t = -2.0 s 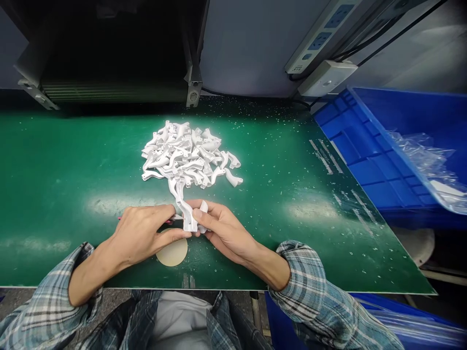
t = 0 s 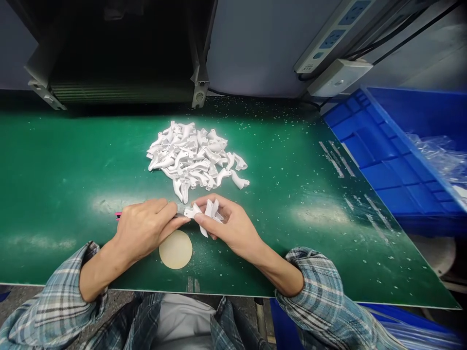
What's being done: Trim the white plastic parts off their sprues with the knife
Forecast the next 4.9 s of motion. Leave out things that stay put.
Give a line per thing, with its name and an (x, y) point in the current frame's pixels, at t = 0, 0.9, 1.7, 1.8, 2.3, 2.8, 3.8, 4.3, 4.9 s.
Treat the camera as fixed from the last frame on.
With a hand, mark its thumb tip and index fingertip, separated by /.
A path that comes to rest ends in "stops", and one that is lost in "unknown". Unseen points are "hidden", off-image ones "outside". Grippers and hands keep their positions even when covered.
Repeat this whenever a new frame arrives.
pink-handled utility knife: (177, 211) (172, 233) (174, 212) (178, 214) (178, 216) (162, 212) (176, 210) (175, 219) (122, 196)
handful of white plastic parts: (213, 211) (209, 223) (215, 221) (215, 221) (211, 221) (209, 222) (208, 225) (211, 224) (213, 205)
white plastic part: (195, 215) (194, 230) (202, 205) (201, 206) (197, 207) (196, 208) (191, 212) (192, 218) hidden
left hand: (185, 218)/(165, 223) (191, 237)/(171, 244) (179, 214)/(188, 207) (180, 217)/(189, 207) (182, 218)/(188, 210) (175, 210)/(172, 206) (189, 227)/(176, 212) (191, 232)/(171, 227) (165, 183)/(170, 169)
right hand: (193, 214)/(193, 208) (201, 231)/(187, 221) (207, 201)/(195, 198) (206, 202)/(193, 198) (202, 203)/(194, 208) (199, 206)/(191, 204) (199, 211)/(187, 206) (198, 217)/(187, 211) (223, 188)/(210, 185)

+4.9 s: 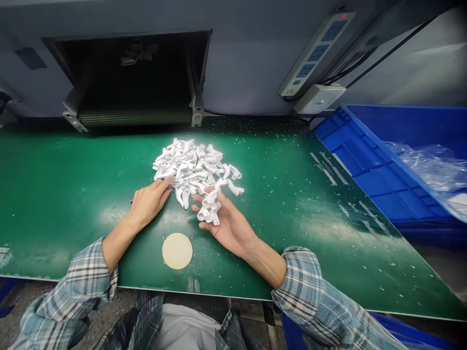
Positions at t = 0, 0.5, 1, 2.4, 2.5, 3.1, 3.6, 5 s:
pink-handled utility knife: (132, 202) (162, 192) (180, 221) (176, 212) (180, 212) (181, 212) (184, 211) (166, 209)
handful of white plastic parts: (209, 208) (216, 209) (219, 220) (215, 214) (216, 212) (216, 210) (218, 218) (213, 222)
white plastic part: (169, 182) (172, 186) (200, 217) (197, 213) (198, 213) (197, 215) (205, 209) (189, 209)
left hand: (169, 191)/(173, 179) (174, 189)/(177, 187) (192, 222)/(184, 223) (187, 215)/(183, 208) (188, 216)/(178, 213) (190, 215)/(171, 221) (183, 213)/(190, 210) (186, 209)/(185, 206)
right hand: (216, 192)/(206, 191) (199, 204)/(196, 193) (200, 218)/(196, 210) (196, 214)/(195, 210) (196, 213)/(198, 210) (194, 215)/(199, 211) (207, 199)/(202, 206) (201, 208)/(189, 205)

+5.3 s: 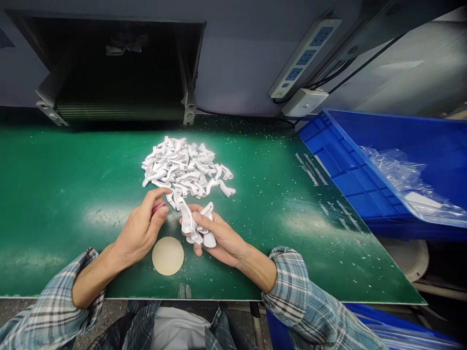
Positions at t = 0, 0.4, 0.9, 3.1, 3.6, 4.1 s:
pink-handled utility knife: (158, 207) (174, 212) (171, 225) hidden hidden (156, 207)
blue plastic bin cover sheet: hidden hidden hidden hidden outside (423, 183)
left hand: (165, 207)/(172, 198) (188, 231)/(175, 216) (187, 234)/(168, 232) unknown

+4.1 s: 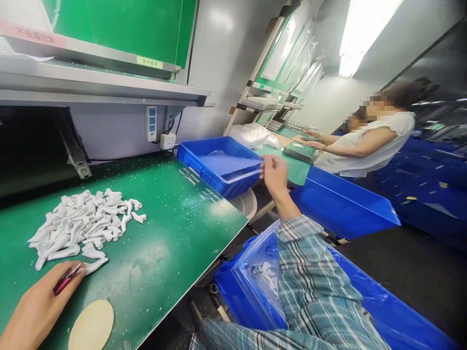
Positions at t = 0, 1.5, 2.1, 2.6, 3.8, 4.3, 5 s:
pink-handled utility knife: (68, 279) (89, 293) (72, 290) (85, 279) (96, 274) (68, 282) (86, 271)
white plastic part: (93, 265) (105, 276) (99, 266) (102, 266) (103, 256) (100, 262) (99, 263)
left hand: (82, 269)/(83, 268) (102, 284)/(91, 305) (86, 277)/(87, 269) (94, 273)/(74, 296) (95, 278)/(102, 268) (84, 275)/(81, 273) (79, 278)/(84, 282)
right hand: (262, 157)/(256, 156) (103, 272)/(90, 271) (96, 273)/(94, 263) (95, 271)/(102, 264) (104, 249)/(98, 256) (102, 255)/(94, 262) (102, 259)/(94, 261)

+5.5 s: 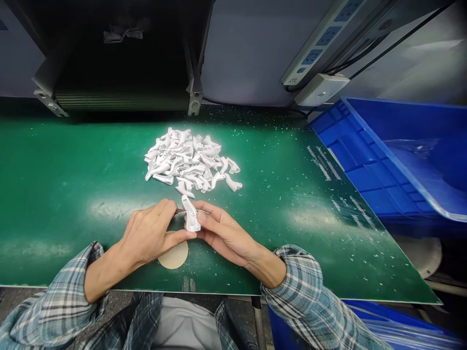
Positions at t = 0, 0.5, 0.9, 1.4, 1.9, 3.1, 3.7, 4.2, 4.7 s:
pink-handled utility knife: (177, 212) (174, 231) (117, 197) (179, 222) (177, 225) (175, 210) (176, 212) (179, 212) (182, 216)
white plastic part: (190, 214) (190, 220) (215, 210) (213, 215) (218, 227) (218, 216) (219, 215) (210, 220) (209, 221)
white plastic part: hidden hidden (163, 178) (196, 206) (196, 220) (194, 215) (195, 213) (200, 207) (198, 207)
left hand: (194, 229)/(172, 221) (191, 239)/(169, 245) (161, 184)/(164, 177) (191, 219)/(192, 214) (193, 227)/(177, 233) (185, 216)/(168, 217) (186, 214)/(165, 220) (182, 214)/(185, 212) (185, 218)/(187, 216)
right hand: (196, 214)/(186, 208) (195, 221)/(186, 213) (209, 202)/(199, 200) (191, 214)/(191, 201) (196, 221)/(188, 212) (195, 213)/(190, 207) (196, 214)/(192, 206) (205, 200)/(193, 207) (204, 200)/(192, 208)

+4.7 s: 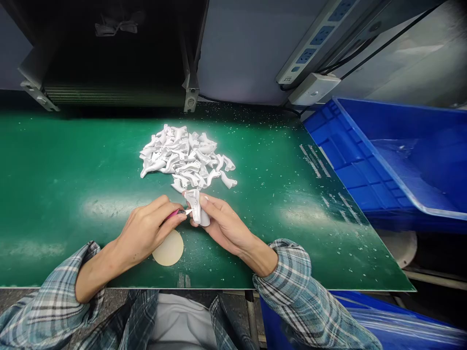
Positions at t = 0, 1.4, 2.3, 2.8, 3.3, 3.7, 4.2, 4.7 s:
pink-handled utility knife: (177, 213) (175, 205) (171, 221) (132, 170) (154, 193) (172, 221) (174, 224) (158, 216)
white plastic part: (204, 218) (203, 213) (204, 216) (203, 216) (211, 210) (221, 219) (221, 222) (213, 219)
white plastic part: (193, 204) (187, 205) (184, 214) (197, 206) (203, 206) (210, 215) (210, 218) (202, 218)
white plastic part: hidden (152, 169) (152, 169) (150, 167) (172, 195) (195, 219) (194, 221) (186, 213)
left hand: (180, 215)/(182, 213) (168, 204)/(169, 206) (189, 230)/(166, 232) (138, 169)/(141, 160) (166, 193)/(167, 187) (185, 221)/(173, 226) (190, 224)/(172, 235) (178, 212)/(176, 213)
right hand: (199, 196)/(187, 205) (192, 207)/(181, 202) (190, 217)/(180, 212) (199, 203)/(190, 198) (185, 210)/(183, 192) (194, 214)/(187, 206) (195, 216)/(186, 210) (183, 224)/(184, 209)

